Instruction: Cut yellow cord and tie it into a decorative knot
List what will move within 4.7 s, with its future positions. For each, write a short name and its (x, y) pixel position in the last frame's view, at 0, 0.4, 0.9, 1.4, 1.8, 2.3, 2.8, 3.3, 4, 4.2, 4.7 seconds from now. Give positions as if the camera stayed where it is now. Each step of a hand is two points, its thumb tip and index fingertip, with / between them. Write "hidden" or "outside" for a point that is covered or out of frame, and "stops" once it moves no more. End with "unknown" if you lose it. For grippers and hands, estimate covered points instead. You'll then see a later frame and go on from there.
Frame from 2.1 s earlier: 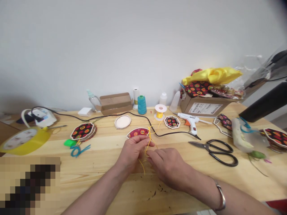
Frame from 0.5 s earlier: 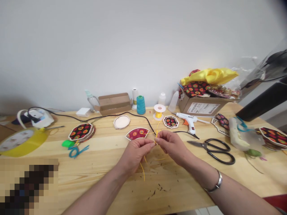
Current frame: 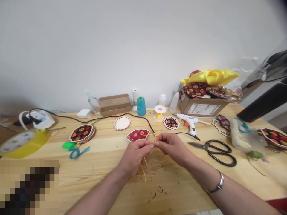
yellow cord: (156, 141) (157, 140) (158, 140) (156, 141) (155, 141) (155, 142) (152, 141) (149, 140) (154, 140) (155, 141) (157, 141)
left hand: (155, 144)/(156, 146) (152, 142)/(153, 145) (160, 154)/(157, 160) (155, 146)/(158, 144) (155, 145)/(157, 148) (155, 146)/(156, 148) (152, 141)/(153, 144) (150, 140)/(152, 144) (153, 143)/(155, 145) (154, 145)/(157, 146) (156, 146)/(157, 148)
right hand: (153, 142)/(157, 145) (157, 139)/(160, 144) (156, 138)/(160, 142) (155, 143)/(157, 147) (153, 142)/(157, 146) (152, 143)/(157, 146) (156, 141)/(157, 145) (155, 157)/(154, 161) (152, 140)/(154, 143) (152, 142)/(157, 144) (155, 140)/(158, 144)

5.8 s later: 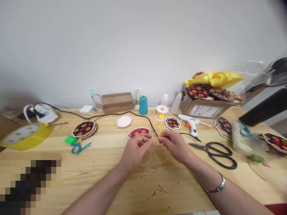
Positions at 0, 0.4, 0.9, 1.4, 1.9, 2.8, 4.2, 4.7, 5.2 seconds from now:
yellow cord: (159, 138) (159, 137) (158, 138) (157, 140) (154, 138) (151, 136) (157, 139) (160, 137) (160, 138)
left hand: (154, 141)/(153, 145) (158, 150)/(157, 155) (157, 144)/(157, 141) (157, 146)/(158, 148) (154, 142)/(154, 144) (152, 138)/(151, 140) (157, 144)/(158, 147) (153, 141)/(154, 145) (157, 152)/(158, 154)
right hand: (159, 138)/(161, 142) (157, 137)/(161, 141) (156, 141)/(159, 145) (154, 142)/(160, 147) (156, 140)/(155, 143) (157, 147)/(156, 150) (156, 143)/(159, 144) (160, 138)/(162, 143) (160, 136)/(162, 142)

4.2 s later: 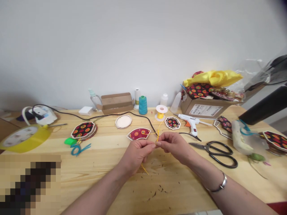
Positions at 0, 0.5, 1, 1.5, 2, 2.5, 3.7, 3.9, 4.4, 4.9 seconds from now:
left hand: (157, 144)/(158, 148) (153, 141)/(154, 145) (157, 152)/(159, 155) (159, 152)/(155, 152) (156, 145)/(158, 144) (157, 146)/(157, 148) stops
right hand: (156, 143)/(159, 145) (160, 138)/(163, 143) (160, 137)/(162, 142) (157, 138)/(162, 143) (156, 142)/(160, 146) (155, 142)/(160, 147) stops

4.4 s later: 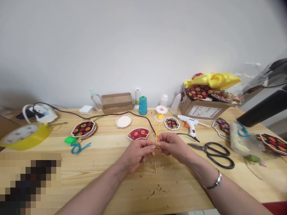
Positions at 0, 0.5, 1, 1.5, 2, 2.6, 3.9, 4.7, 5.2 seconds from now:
yellow cord: (157, 141) (156, 141) (156, 141) (157, 141) (153, 138) (150, 138) (157, 142) (158, 138) (158, 138)
left hand: (157, 145)/(156, 149) (156, 146)/(156, 148) (157, 146)/(157, 150) (156, 145)/(155, 147) (152, 139)/(152, 142) (150, 138)/(150, 140) (157, 145)/(157, 148) (153, 141)/(153, 140) (158, 152)/(158, 155)
right hand: (154, 143)/(158, 146) (155, 144)/(158, 147) (155, 145)/(158, 146) (155, 144)/(157, 145) (157, 140)/(161, 149) (155, 161)/(152, 164) (156, 139)/(159, 144) (158, 139)/(160, 143) (157, 138)/(160, 141)

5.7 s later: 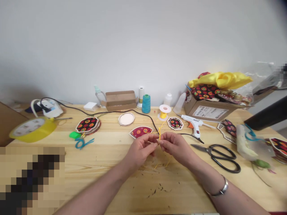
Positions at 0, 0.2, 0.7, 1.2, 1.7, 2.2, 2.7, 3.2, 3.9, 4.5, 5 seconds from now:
yellow cord: (160, 139) (159, 139) (160, 139) (158, 138) (153, 136) (152, 136) (160, 138) (160, 140) (159, 138) (162, 137) (161, 139)
left hand: (158, 143)/(159, 140) (158, 144)/(160, 145) (159, 145)/(160, 146) (158, 143)/(159, 145) (153, 136)/(154, 139) (153, 136)/(152, 138) (158, 143)/(160, 144) (159, 142)/(160, 144) (158, 142)/(159, 145) (156, 140)/(158, 140) (160, 150)/(160, 153)
right hand: (159, 141)/(161, 144) (158, 142)/(161, 145) (157, 141)/(161, 144) (157, 141)/(159, 142) (159, 143)/(159, 150) (158, 150)/(158, 154) (158, 139)/(160, 142) (159, 137)/(162, 143) (158, 140)/(159, 143) (161, 137)/(164, 143) (160, 137)/(162, 143)

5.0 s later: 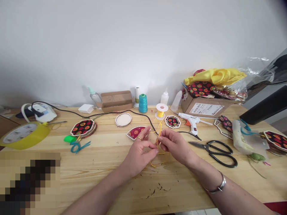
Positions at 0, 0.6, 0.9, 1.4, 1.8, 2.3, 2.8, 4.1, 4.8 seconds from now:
yellow cord: (159, 139) (158, 138) (157, 138) (157, 138) (157, 139) (156, 140) (155, 138) (152, 138) (149, 136)
left hand: (158, 149)/(158, 152) (158, 147)/(156, 142) (157, 144)/(158, 142) (156, 143)/(156, 146) (156, 145)/(156, 146) (155, 144)/(155, 145) (154, 141)/(154, 144) (152, 137)/(152, 141) (150, 136)/(148, 138)
right hand: (157, 136)/(159, 143) (156, 138)/(160, 143) (156, 140)/(159, 144) (154, 140)/(159, 144) (154, 142)/(158, 144) (154, 140)/(158, 144) (154, 142)/(156, 143) (154, 147)/(152, 149) outside/(176, 208)

